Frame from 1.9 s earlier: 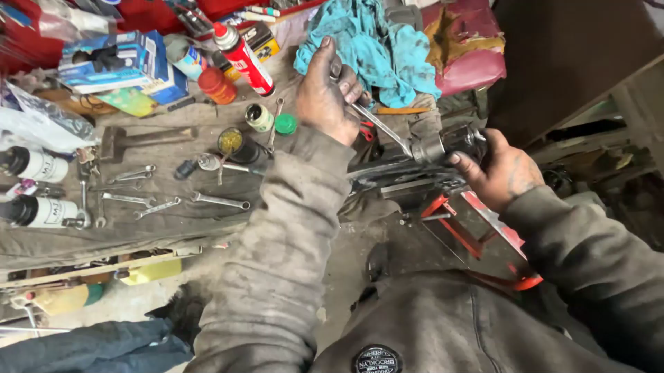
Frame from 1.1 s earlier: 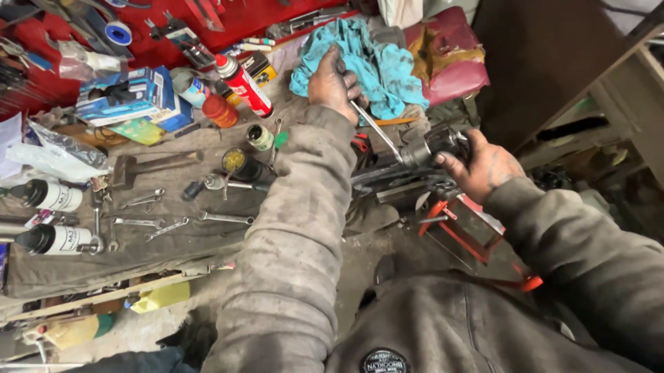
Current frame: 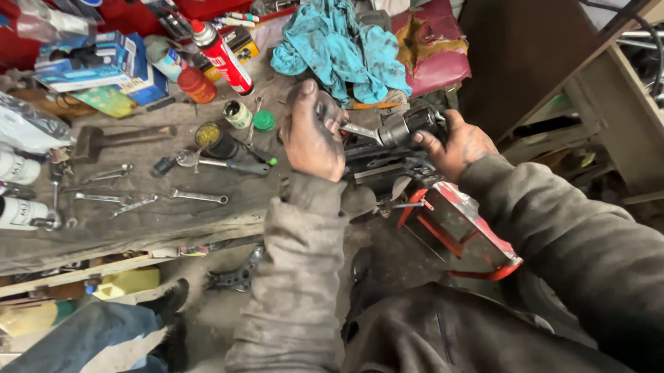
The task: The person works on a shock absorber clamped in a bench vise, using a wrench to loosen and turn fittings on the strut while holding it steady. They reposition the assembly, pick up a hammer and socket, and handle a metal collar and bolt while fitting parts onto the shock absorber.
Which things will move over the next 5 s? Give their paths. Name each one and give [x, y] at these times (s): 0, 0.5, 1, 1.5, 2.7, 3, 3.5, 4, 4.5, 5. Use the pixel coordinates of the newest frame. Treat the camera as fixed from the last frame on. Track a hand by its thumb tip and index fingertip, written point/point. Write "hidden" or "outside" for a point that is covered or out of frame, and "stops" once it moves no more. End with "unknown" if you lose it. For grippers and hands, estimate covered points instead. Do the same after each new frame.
large silver combination wrench: [348, 127] [344, 149] [347, 163] [353, 168] [315, 123] [357, 162] [366, 177] [361, 177] [331, 108] [336, 121]
left hand: [305, 86]/[314, 101] [316, 149]/[327, 161] [360, 213]/[352, 211] [378, 233]/[357, 228] [281, 116]/[283, 120] [382, 227]/[362, 223] [411, 322]/[394, 314] [387, 246]/[382, 236] [331, 134]/[340, 157] [308, 40]/[315, 61]
right hand: [414, 137]/[439, 117] [411, 140]/[435, 118] [415, 143]/[436, 122] [410, 148]/[434, 125] [409, 165]/[425, 133] [410, 163]/[426, 138] [411, 160]/[431, 133] [418, 157]/[422, 132] [417, 160]/[423, 130] [421, 169]/[432, 136]

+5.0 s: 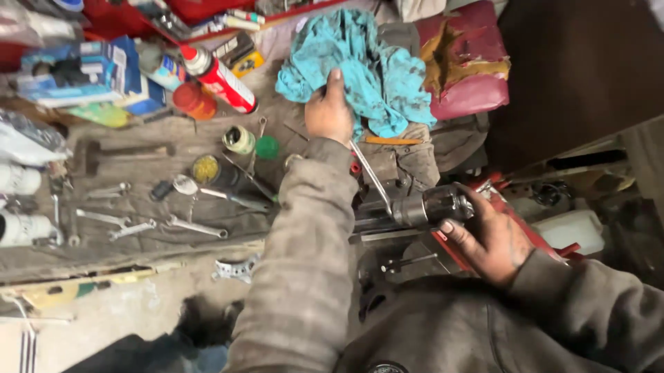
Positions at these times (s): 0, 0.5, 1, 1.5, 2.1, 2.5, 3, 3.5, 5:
large silver combination wrench: [361, 159] [366, 153] [366, 155] [374, 155] [386, 157] [382, 154] [356, 162] [359, 169] [351, 155]
offset silver ring wrench: hidden [493, 200] [477, 176] [474, 191] [467, 217] [514, 219] hidden hidden [462, 139]
left hand: [338, 72]/[344, 89] [346, 67]/[350, 83] [346, 70]/[350, 86] [354, 69]/[360, 85] [357, 75]/[374, 94] [355, 72]/[374, 91] [330, 93]/[352, 110] [332, 99]/[354, 115] [355, 138]/[367, 146]
right hand: [447, 227]/[464, 185] [499, 201]/[483, 195] [515, 109]/[477, 121] [405, 141]/[407, 147] [488, 244]/[491, 207] [539, 230]/[510, 230] [488, 135]/[493, 155] [442, 134]/[439, 133] [448, 125]/[449, 114]

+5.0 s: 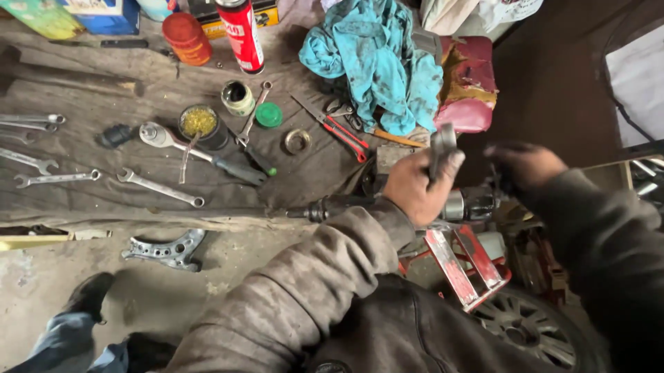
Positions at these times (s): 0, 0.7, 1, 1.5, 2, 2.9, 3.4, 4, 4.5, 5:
large silver combination wrench: [437, 171] [422, 152] [420, 153] [420, 150] [420, 141] [403, 148] [411, 154] [419, 142] [457, 175] [419, 166]
offset silver ring wrench: [496, 178] [513, 241] [495, 227] [497, 165] [529, 225] [502, 189] [492, 177] [520, 220] [513, 238] [493, 253]
left hand: [460, 157]/[450, 166] [447, 135]/[437, 163] [448, 142]/[438, 171] [446, 143]/[441, 154] [445, 134]/[437, 152] [430, 141]/[430, 159] [441, 147]/[431, 168] [448, 115]/[442, 133] [497, 181]/[451, 175] [445, 82]/[439, 93]
right hand: [489, 162]/[487, 151] [526, 271]/[522, 241] [492, 238]/[493, 230] [516, 138]/[499, 144] [549, 255]/[552, 220] [486, 212]/[480, 195] [491, 142]/[479, 144] [543, 222]/[545, 189] [498, 258]/[507, 239] [482, 263]/[486, 247]

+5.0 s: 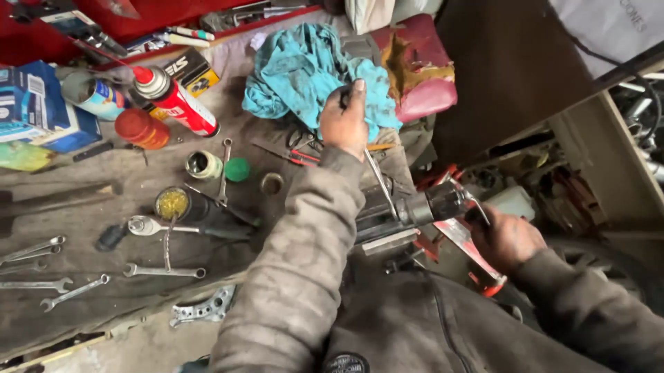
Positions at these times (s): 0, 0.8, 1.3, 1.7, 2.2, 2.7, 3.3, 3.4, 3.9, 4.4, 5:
large silver combination wrench: [371, 163] [366, 169] [367, 168] [385, 176] [362, 183] [367, 181] [375, 186] [374, 181] [375, 187] [379, 187] [368, 182]
offset silver ring wrench: [481, 211] [471, 212] [456, 197] [461, 195] hidden hidden [523, 240] [519, 241] [464, 209] [464, 182] [507, 224]
left hand: [357, 79]/[360, 89] [355, 85]/[357, 110] [362, 87]/[362, 112] [350, 88]/[353, 111] [336, 93]/[341, 123] [337, 99]/[344, 113] [349, 95]/[353, 113] [350, 95]/[354, 111] [338, 98]/[343, 117] [328, 100]/[334, 121] [330, 102]/[335, 118]
right hand: [474, 226]/[474, 207] [468, 223]/[455, 203] [471, 197]/[452, 177] [457, 166]/[446, 162] [473, 167]/[465, 143] [499, 198]/[482, 177] [534, 272]/[531, 219] [531, 268]/[518, 230] [484, 178]/[470, 176] [446, 98]/[437, 124] [523, 251]/[509, 208]

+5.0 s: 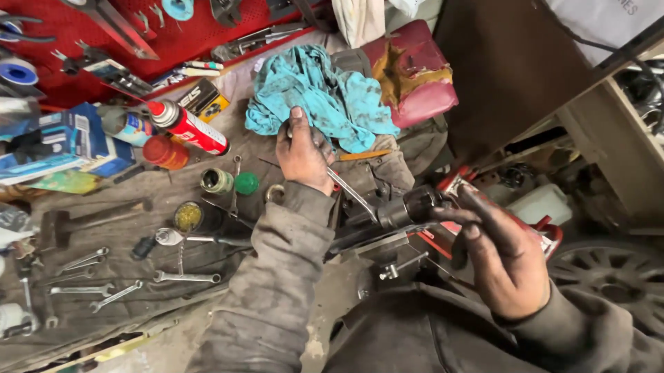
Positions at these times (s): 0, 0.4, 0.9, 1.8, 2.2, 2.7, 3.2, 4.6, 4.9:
offset silver ring wrench: [456, 210] [474, 223] [472, 216] [435, 166] [416, 204] [466, 207] [432, 156] hidden [470, 210]
left hand: [295, 112]/[305, 126] [307, 110]/[315, 126] [314, 108]/[325, 122] [292, 111]/[306, 123] [301, 107]/[316, 117] [306, 109]/[318, 122] [287, 117]/[298, 128] [308, 109]/[318, 125] [312, 113]/[319, 128]
right hand: [470, 234]/[458, 195] [494, 250]/[478, 236] [488, 212]/[475, 230] [400, 124]/[408, 144] [448, 204]/[433, 180] [483, 206]/[466, 194] [399, 81]/[394, 101] [415, 244]/[402, 228] [476, 247]/[468, 210]

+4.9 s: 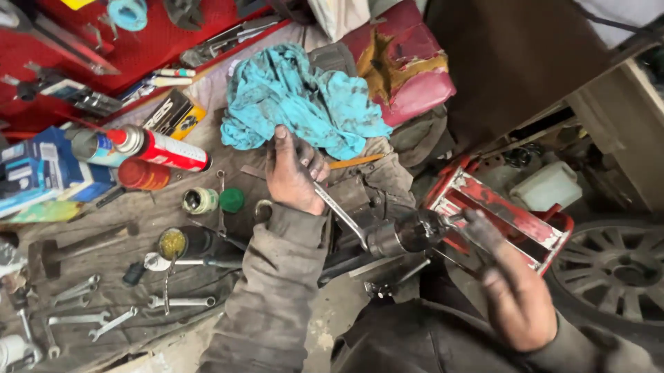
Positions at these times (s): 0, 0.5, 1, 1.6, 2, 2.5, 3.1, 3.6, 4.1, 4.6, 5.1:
large silver combination wrench: [330, 202] [322, 202] [322, 200] [310, 206] [308, 203] [306, 198] [338, 207] [346, 198] [357, 195] [365, 195] [357, 191]
offset silver ring wrench: [467, 233] [416, 164] [459, 220] [457, 213] [456, 209] [452, 200] [447, 188] [499, 221] [476, 213] [483, 178] [538, 190]
left hand: [282, 127]/[294, 142] [274, 129]/[288, 145] [278, 130]/[290, 138] [273, 134]/[284, 137] [264, 134]/[277, 143] [264, 133]/[277, 144] [286, 137]/[301, 156] [291, 129]/[305, 142] [303, 129]/[318, 138] [301, 133]/[323, 142] [298, 136]/[317, 140]
right hand: [474, 279]/[465, 233] [354, 69]/[348, 105] [480, 214]/[470, 193] [395, 226]/[381, 196] [477, 183]/[455, 177] [403, 225]/[385, 193] [428, 100]/[408, 112] [521, 285]/[495, 251] [489, 225]/[486, 203] [481, 154]/[448, 122] [555, 263]/[544, 233]

